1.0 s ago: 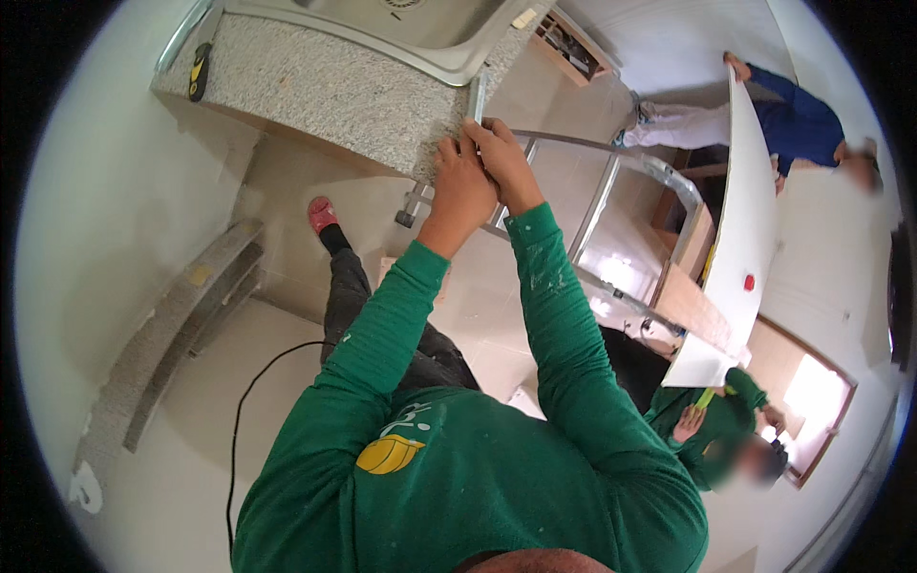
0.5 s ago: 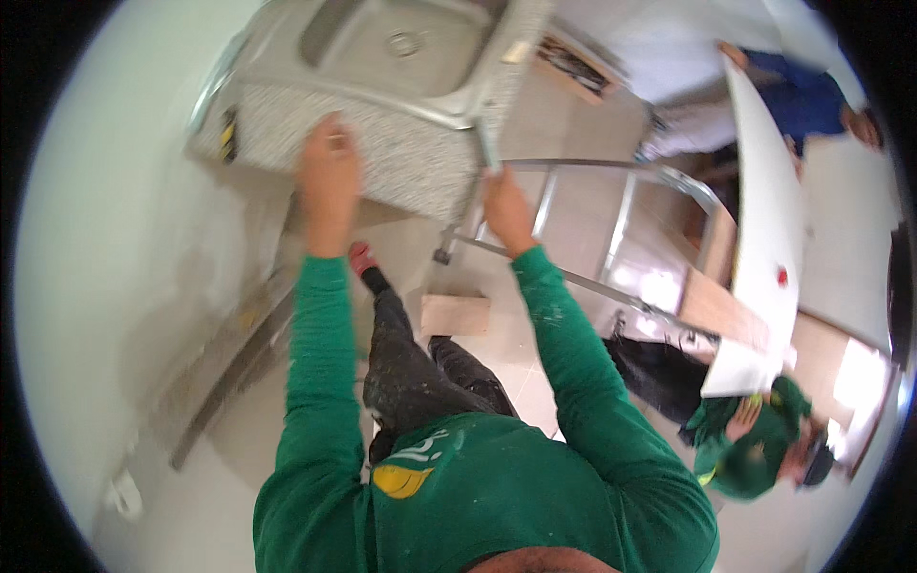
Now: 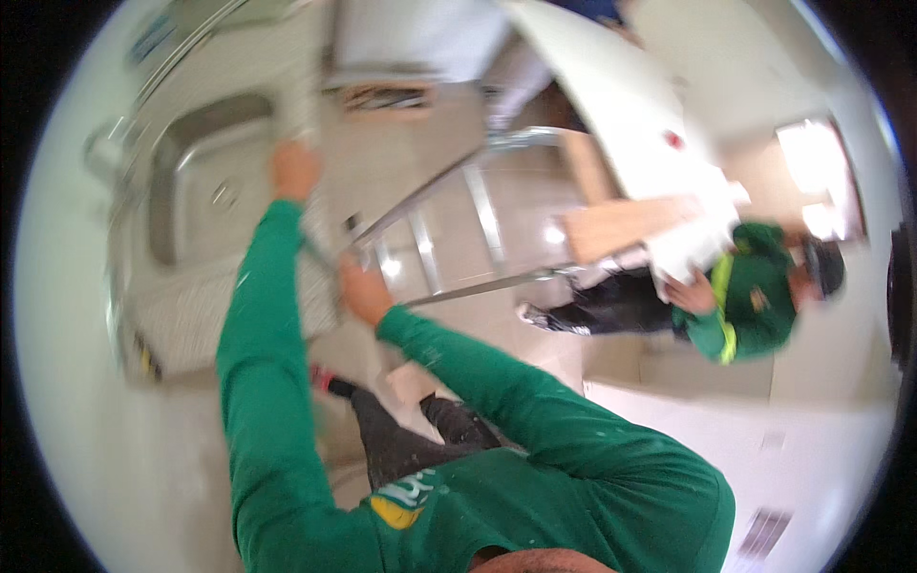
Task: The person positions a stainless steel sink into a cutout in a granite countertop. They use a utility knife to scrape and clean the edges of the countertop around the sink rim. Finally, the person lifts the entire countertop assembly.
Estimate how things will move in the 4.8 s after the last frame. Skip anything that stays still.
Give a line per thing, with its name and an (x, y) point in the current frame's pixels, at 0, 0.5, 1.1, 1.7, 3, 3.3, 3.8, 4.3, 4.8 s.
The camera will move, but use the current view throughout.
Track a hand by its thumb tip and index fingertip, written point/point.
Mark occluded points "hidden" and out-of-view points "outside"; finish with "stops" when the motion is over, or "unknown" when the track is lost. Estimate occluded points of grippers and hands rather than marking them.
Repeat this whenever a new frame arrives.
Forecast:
flat metal bar: (324, 261) (307, 264) (302, 261) (298, 259) (340, 251) (339, 250) (338, 252) (340, 255) (357, 266)
small scraper with tan handle: (297, 109) (293, 147) (653, 178) hidden hidden hidden hidden hidden hidden
left hand: (306, 156)/(294, 154) (298, 165)/(293, 163) (599, 131)/(573, 105) (195, 251)/(177, 242) (242, 270)/(205, 259) (241, 270)/(206, 259) (241, 269)/(205, 259) (239, 271)/(206, 260) (227, 277)/(199, 262)
right hand: (341, 281)/(341, 271) (323, 289)/(324, 274) (310, 292)/(312, 273) (316, 291)/(318, 275) (351, 281)/(360, 289) (348, 280)/(356, 290) (348, 281)/(358, 289) (348, 285)/(357, 293) (384, 297)/(388, 285)

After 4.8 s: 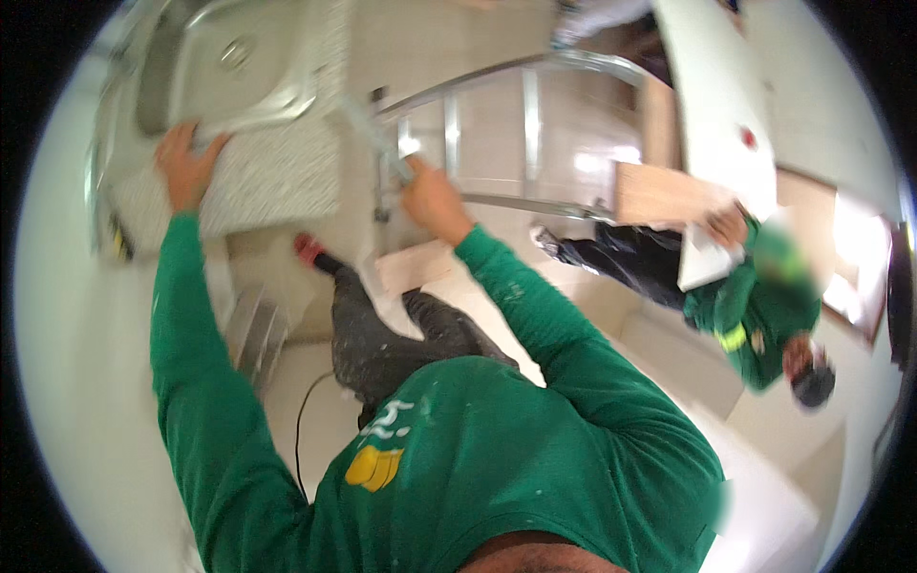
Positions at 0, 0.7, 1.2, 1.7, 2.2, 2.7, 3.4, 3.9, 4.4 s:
flat metal bar: (377, 140) (260, 51) (290, 46) hidden hidden hidden hidden (306, 44) (326, 23)
right hand: (400, 182)/(407, 169) (291, 75)/(296, 57) (313, 78)/(318, 64) (315, 66)/(321, 50) (318, 60)/(326, 44) (323, 60)/(332, 39) (322, 52)/(335, 29) (300, 53)/(307, 42) (318, 57)/(339, 30)

